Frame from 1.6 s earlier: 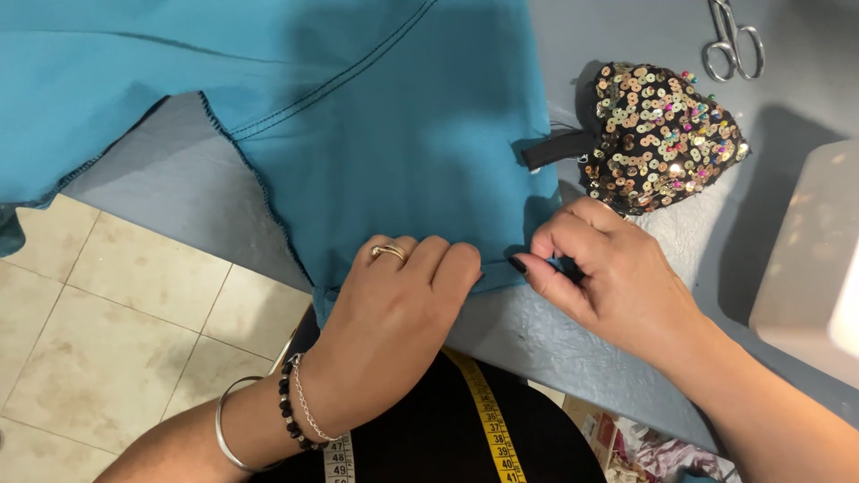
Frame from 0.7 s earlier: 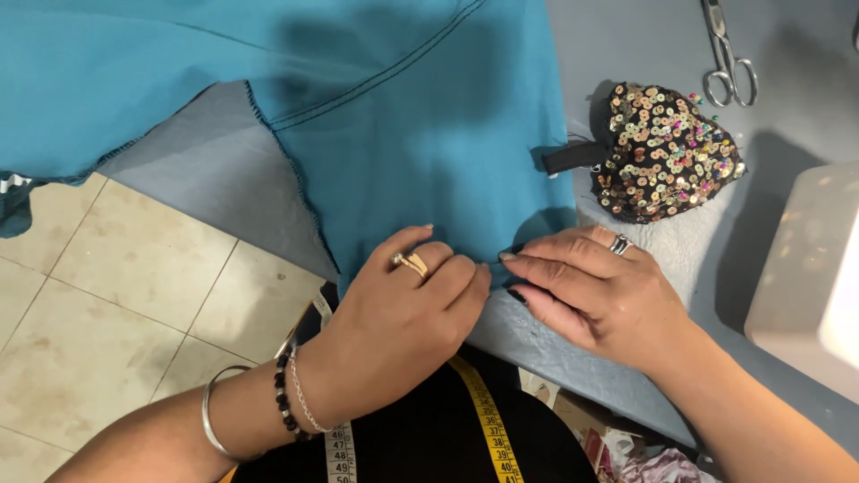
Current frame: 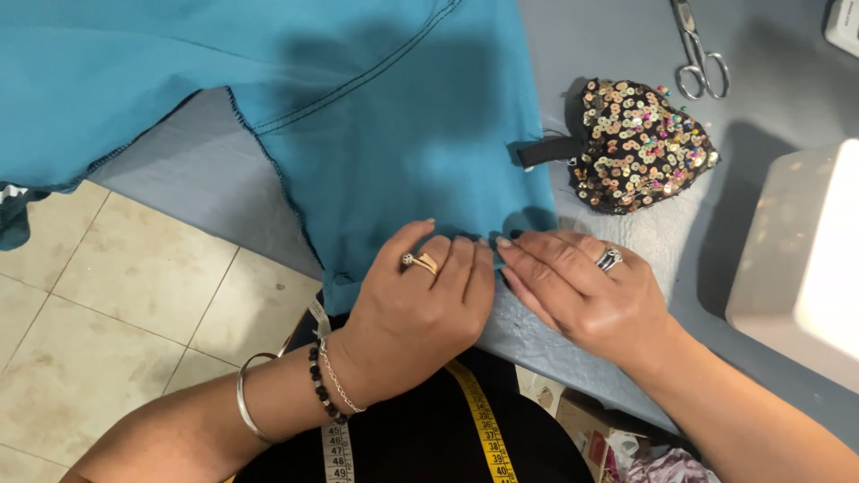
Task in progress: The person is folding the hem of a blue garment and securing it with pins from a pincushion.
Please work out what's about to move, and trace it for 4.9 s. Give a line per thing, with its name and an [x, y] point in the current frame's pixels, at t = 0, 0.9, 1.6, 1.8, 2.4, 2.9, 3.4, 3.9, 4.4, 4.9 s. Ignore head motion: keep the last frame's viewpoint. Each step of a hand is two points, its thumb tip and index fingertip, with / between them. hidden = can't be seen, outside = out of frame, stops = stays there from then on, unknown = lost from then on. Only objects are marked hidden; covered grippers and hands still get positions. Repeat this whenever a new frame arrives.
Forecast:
blue shirt: [336, 107] [304, 46] [277, 20] [271, 34] [308, 56] [320, 53] [304, 46] [272, 28] outside [150, 69]
pink-headed pin: hidden hidden hidden [700, 122] [518, 254] [513, 251] [513, 260] [278, 281] stops
left hand: [478, 252]/[482, 251] [481, 261]/[483, 253] [474, 260]/[477, 252] [482, 261]/[476, 256] [487, 254]/[485, 251] [499, 251]/[499, 245] [486, 254]/[483, 260] [469, 247]/[464, 258] [261, 217]/[247, 270] [296, 333]/[294, 324]
right hand: [509, 264]/[510, 248] [728, 149]/[697, 117] [705, 112]/[711, 101] [679, 164]/[669, 158] [540, 252]/[538, 257] [531, 263]/[528, 261] [541, 269]/[520, 264] [505, 285]/[530, 199] [589, 144]/[592, 68] [448, 281]/[450, 241]

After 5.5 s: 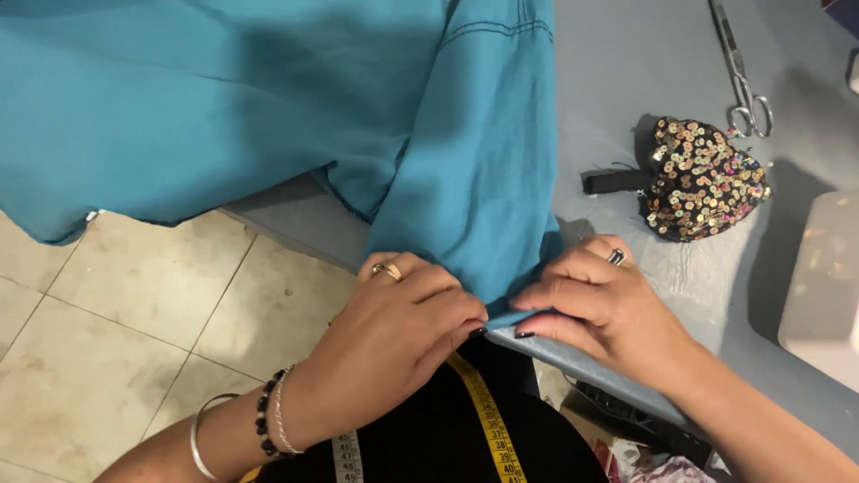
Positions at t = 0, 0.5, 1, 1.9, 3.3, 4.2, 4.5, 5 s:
blue shirt: [322, 121] [330, 125] [328, 126] [281, 120] [302, 111] [390, 110] [387, 96] [372, 103]
left hand: [475, 316]/[470, 331] [465, 321]/[452, 334] [443, 296]/[427, 308] [437, 331]/[444, 316] [447, 374]/[438, 363] [477, 320]/[457, 342] [482, 316]/[455, 278] [479, 326]/[484, 341]
right hand: [524, 336]/[512, 305] [540, 339]/[541, 329] [543, 312]/[541, 309] [542, 316]/[501, 303] [563, 319]/[533, 297] [579, 351]/[551, 311] [754, 251]/[727, 230] [739, 198]/[730, 184]

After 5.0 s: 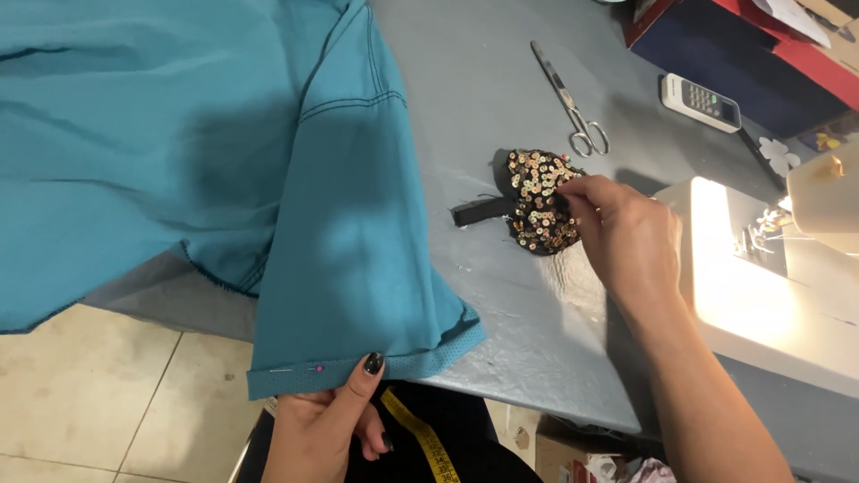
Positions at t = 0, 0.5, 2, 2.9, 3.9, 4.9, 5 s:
blue shirt: [235, 168] [220, 195] [196, 217] [189, 207] [151, 211] [140, 212] [179, 219]
white-headed pin: [557, 192] [559, 285] [402, 367] [417, 370] [340, 359] hidden hidden
left hand: [377, 358]/[391, 373] [383, 367]/[391, 415] [384, 374]/[377, 426] [383, 369]/[405, 405] [292, 381]/[338, 396] [267, 351]/[271, 374] [282, 351]/[288, 374]
right hand: [577, 199]/[568, 189] [584, 279]/[576, 286] [405, 366]/[410, 360] [435, 367]/[432, 372] [491, 314]/[493, 271] [494, 293]/[483, 257] [516, 336]/[475, 267]

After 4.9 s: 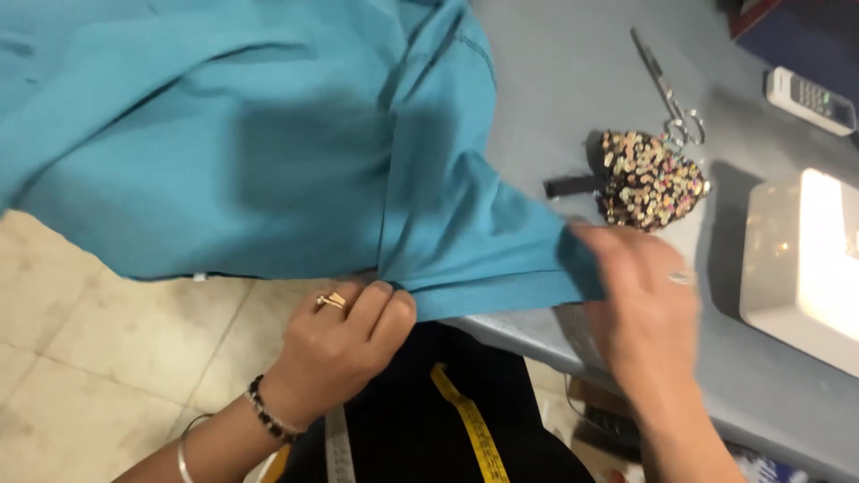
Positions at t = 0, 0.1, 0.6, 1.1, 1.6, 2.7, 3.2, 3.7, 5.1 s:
blue shirt: [302, 148] [319, 162] [343, 167] [333, 168] [325, 171] [296, 174] [302, 167] [308, 161] [311, 163]
left hand: [395, 283]/[395, 305] [398, 289]/[400, 311] [487, 330]/[483, 298] [479, 329]/[462, 325] [429, 316]/[417, 311] [387, 289]/[392, 307] [400, 307]/[405, 308] [401, 299]/[407, 306] [468, 314]/[473, 297]
right hand: [597, 263]/[596, 224] [608, 312]/[577, 237] [558, 320]/[547, 292] [523, 318]/[522, 320] [527, 314]/[527, 319] [525, 298]/[537, 301] [524, 297]/[537, 300] [515, 300]/[534, 302] [517, 300]/[536, 297]

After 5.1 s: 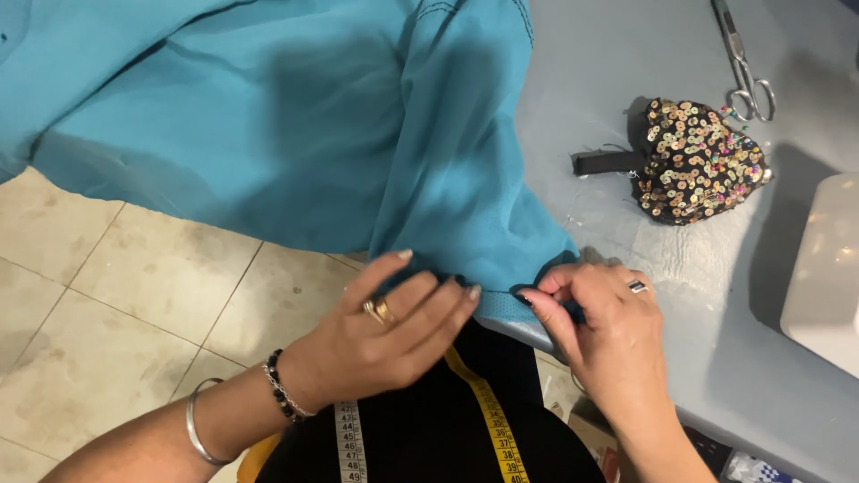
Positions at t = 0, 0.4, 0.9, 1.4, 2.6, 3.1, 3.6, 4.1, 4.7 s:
blue shirt: [302, 127] [301, 133] [297, 128] [289, 127] [332, 89] [310, 124] [308, 145] [314, 146] [313, 140]
white-headed pin: hidden hidden hidden hidden [716, 122] [689, 297] [516, 314] [507, 321] [522, 326]
left hand: [467, 312]/[474, 294] [451, 308]/[466, 286] [452, 328]/[458, 317] [493, 308]/[481, 341] [472, 296]/[436, 376] [478, 307]/[432, 374] [470, 311]/[429, 364] [479, 316]/[442, 363] [486, 326]/[495, 344]
right hand: [525, 296]/[546, 295] [506, 328]/[498, 296] [506, 302]/[513, 286] [532, 313]/[537, 296] [719, 140]/[714, 128] [722, 276]/[709, 275] [544, 315]/[542, 311] [533, 322]/[534, 314] [540, 331]/[538, 329]

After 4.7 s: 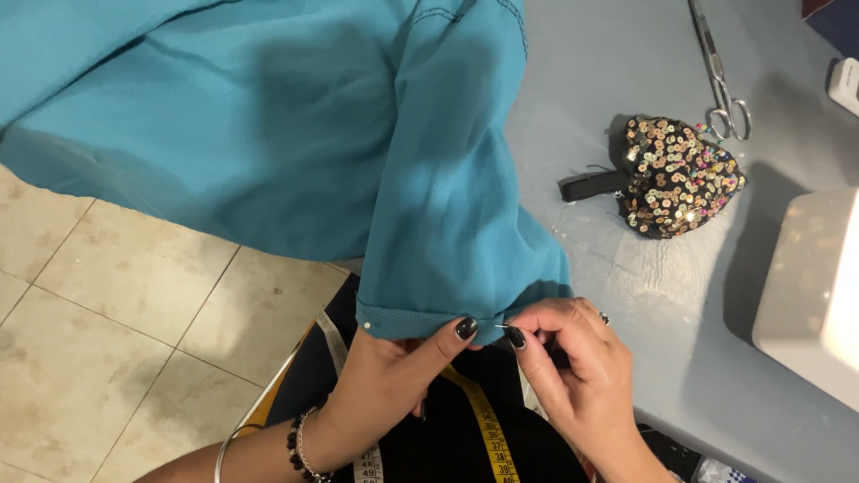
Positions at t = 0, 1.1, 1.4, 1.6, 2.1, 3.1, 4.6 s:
blue shirt: [295, 134] [219, 76] [198, 66] [157, 19] outside [246, 107] [249, 110]
white-headed pin: [501, 326] [423, 323] [423, 323] [423, 323] [423, 323] hidden hidden
left hand: [466, 326]/[475, 345] [383, 315]/[361, 371] [456, 436]/[431, 430] [463, 301]/[456, 303] [251, 228]/[274, 278] [428, 308]/[407, 295] [351, 288]/[344, 273]
right hand: [519, 332]/[517, 331] [584, 296]/[613, 252] [582, 283]/[613, 255] [585, 280]/[589, 243] [589, 238]/[623, 193] [473, 313]/[470, 286] [471, 281]/[489, 276]

